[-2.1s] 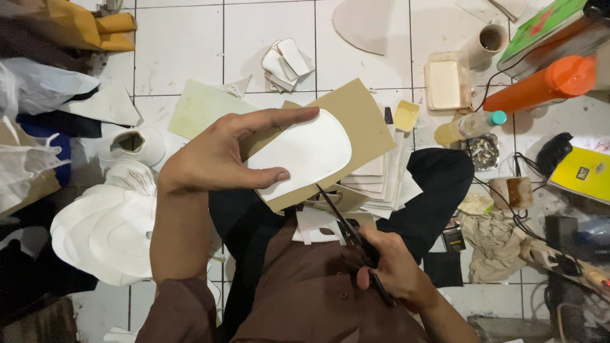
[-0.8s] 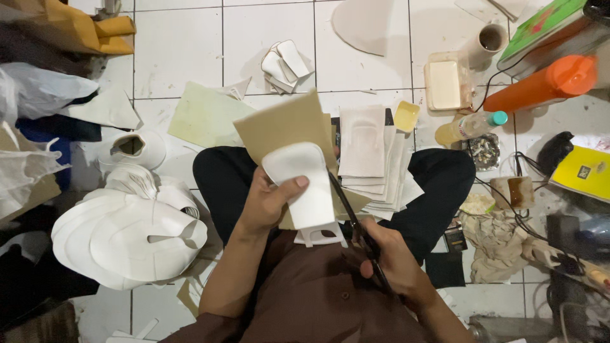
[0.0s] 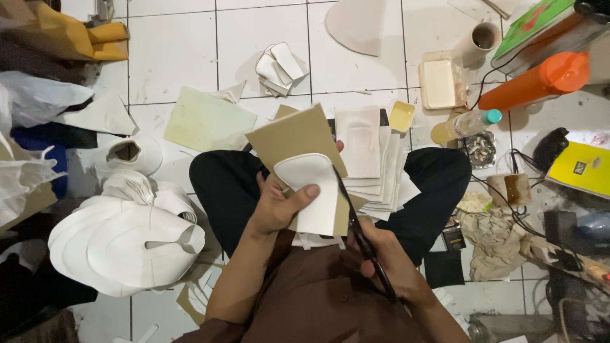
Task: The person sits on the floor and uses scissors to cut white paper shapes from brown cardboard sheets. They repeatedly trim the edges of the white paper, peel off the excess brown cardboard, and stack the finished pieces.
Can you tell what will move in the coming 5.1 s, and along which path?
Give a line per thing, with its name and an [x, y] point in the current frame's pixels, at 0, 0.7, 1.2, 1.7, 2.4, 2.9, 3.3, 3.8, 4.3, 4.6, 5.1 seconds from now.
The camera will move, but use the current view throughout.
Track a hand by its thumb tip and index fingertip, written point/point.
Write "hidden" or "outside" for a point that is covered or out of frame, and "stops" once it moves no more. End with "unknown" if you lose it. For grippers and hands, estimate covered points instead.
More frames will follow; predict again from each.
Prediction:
black scissors: [360, 234] [365, 225] [358, 233] [366, 237] [368, 245] [372, 239] [363, 247] [366, 252] [370, 257] [390, 251] [376, 244]
white rounded piece on brown cardboard: [310, 189] [329, 189] [319, 196] [303, 208] [307, 219] [308, 188] [299, 201] [283, 207] [294, 213] [314, 199] [333, 180]
left hand: [317, 189]/[323, 155] [334, 191]/[321, 156] [321, 171]/[321, 162] [330, 189]/[330, 183] [346, 211]/[317, 208] [315, 178]/[304, 175] [311, 198]/[302, 182] [302, 211]/[287, 177] [308, 216]/[297, 184] [304, 183]/[324, 158] [330, 176]/[340, 170]
right hand: [369, 264]/[352, 246] [367, 250]/[338, 203] [357, 260]/[348, 250] [380, 275]/[367, 256] [394, 282]/[366, 263] [395, 278]/[373, 265] [392, 281]/[363, 272] [377, 290]/[366, 275] [387, 291]/[366, 278] [387, 276]/[387, 264] [325, 224]/[340, 193]

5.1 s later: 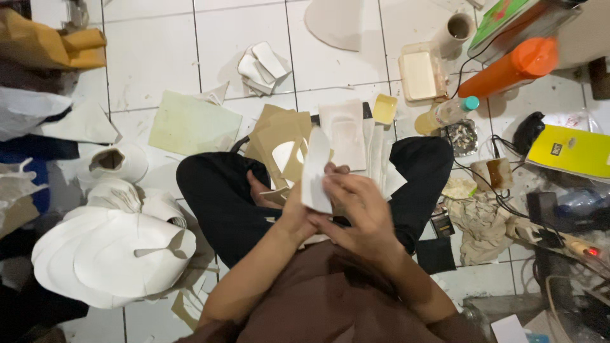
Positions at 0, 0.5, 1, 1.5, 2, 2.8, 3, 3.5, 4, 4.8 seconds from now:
black scissors: [365, 234] [345, 225] stops
white rounded piece on brown cardboard: [317, 173] [316, 177] [314, 175] [316, 168] [324, 185] [299, 161] [297, 161] [307, 161] [299, 158] [305, 164]
left hand: [316, 170]/[324, 164] [315, 190]/[311, 174] [295, 165]/[323, 159] [307, 165]/[310, 164] [322, 193]/[322, 189] [306, 160]/[293, 165] [306, 156]/[293, 163] [291, 158]/[302, 153] [312, 158]/[299, 156] [313, 165]/[312, 154]
right hand: [312, 218]/[324, 185] [338, 172]/[334, 173] [329, 158]/[331, 166] [332, 144]/[332, 159] [322, 143]/[324, 152] [320, 158]/[326, 149] [324, 155]/[327, 151] [342, 143]/[332, 145] [324, 155]/[333, 140] [326, 163]/[333, 151]

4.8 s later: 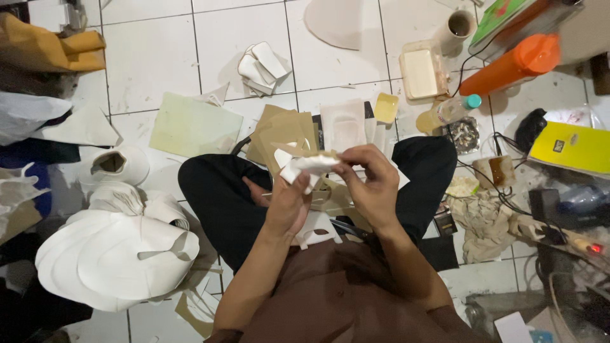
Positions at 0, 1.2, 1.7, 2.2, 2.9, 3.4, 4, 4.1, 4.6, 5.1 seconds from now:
white rounded piece on brown cardboard: [311, 166] [314, 169] [312, 173] [316, 168] [307, 169] [312, 171] [330, 166] [330, 169] [328, 178] [339, 172]
left hand: [318, 167]/[317, 156] [329, 168]/[318, 154] [316, 167]/[304, 157] [331, 174]/[316, 171] [311, 167]/[308, 154] [323, 169]/[318, 177] [321, 171]/[299, 161] [325, 175]/[297, 154] [315, 167]/[312, 162] [300, 166]/[308, 161]
right hand: [332, 165]/[339, 153] [339, 143]/[331, 152] [332, 155]/[331, 160] [332, 156]/[334, 157] [327, 158]/[332, 158] [337, 157]/[333, 155] [341, 154]/[346, 156] [324, 168]/[337, 163] [333, 175]/[347, 153] [329, 179]/[365, 158]

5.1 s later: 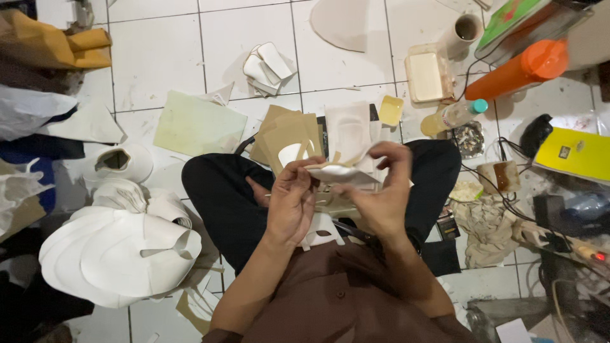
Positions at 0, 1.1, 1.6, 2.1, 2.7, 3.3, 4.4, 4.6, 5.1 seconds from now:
white rounded piece on brown cardboard: [343, 173] [360, 186] [359, 210] [361, 210] [339, 192] [331, 184] [326, 175] [326, 177] [322, 173]
left hand: [304, 167]/[312, 163] [325, 174]/[331, 166] [339, 191]/[335, 185] [345, 207]/[350, 194] [335, 199]/[333, 176] [328, 177]/[317, 176] [317, 171]/[312, 167] [320, 175]/[314, 167] [313, 168]/[312, 165]
right hand: [333, 181]/[369, 160] [346, 194]/[361, 200] [365, 211]/[347, 195] [345, 231]/[357, 238] [341, 184]/[349, 174] [349, 168]/[349, 173] [332, 164]/[335, 160] [328, 166]/[334, 166] [335, 159]/[334, 157]

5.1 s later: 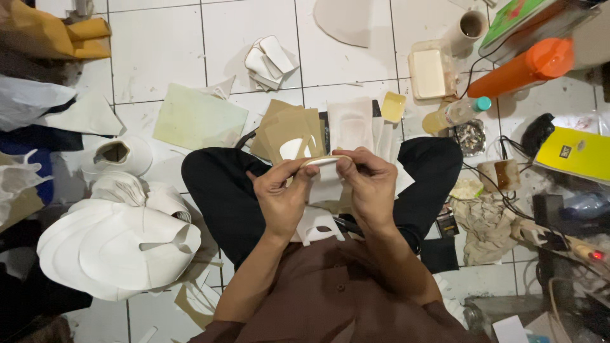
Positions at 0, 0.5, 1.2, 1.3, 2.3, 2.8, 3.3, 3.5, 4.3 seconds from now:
black scissors: [353, 226] [353, 226] [353, 226] [353, 226] [353, 226] [353, 226] [393, 246] [427, 244] [345, 225]
white rounded piece on brown cardboard: [324, 170] [322, 171] [317, 168] [316, 165] [305, 128] [272, 61] stops
bunch of cardboard and paper scraps: [326, 210] [326, 210] [326, 210] [326, 210] [326, 210] [326, 210] [330, 193] [330, 192] [322, 223]
left hand: [315, 164]/[313, 161] [321, 173]/[314, 161] [314, 169]/[309, 158] [317, 169]/[308, 160] [302, 135]/[293, 125] [276, 111]/[263, 100] [318, 177]/[316, 151] [311, 160]/[313, 155] [330, 241]/[307, 213]
right hand: [337, 156]/[336, 153] [331, 163]/[343, 142] [323, 159]/[333, 138] [321, 157]/[331, 134] [326, 148]/[327, 144] [385, 213]/[389, 210] [403, 262]/[404, 244] [425, 255]/[438, 248] [338, 239]/[348, 225]

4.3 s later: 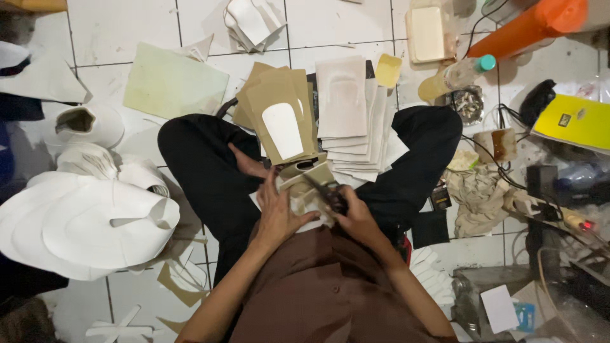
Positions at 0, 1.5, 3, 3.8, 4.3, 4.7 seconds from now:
black scissors: [332, 197] [396, 118] [432, 157] [363, 152] [334, 209] [331, 208]
white rounded piece on brown cardboard: hidden hidden [358, 146] [289, 119] [295, 122] [297, 126]
stack of white-backed cardboard sheets: [353, 116] [342, 123] [343, 105] stops
bunch of cardboard and paper scraps: [305, 192] [281, 204] stops
left hand: [316, 213]/[291, 184] [360, 117]/[342, 103] [347, 142]/[330, 136] [285, 137]/[273, 130] [290, 140]/[282, 131] [290, 141]/[284, 133]
right hand: [324, 212]/[335, 197] [381, 118]/[392, 130] [403, 150]/[420, 151] [339, 170]/[353, 166] [331, 225]/[326, 213] [329, 232]/[330, 221]

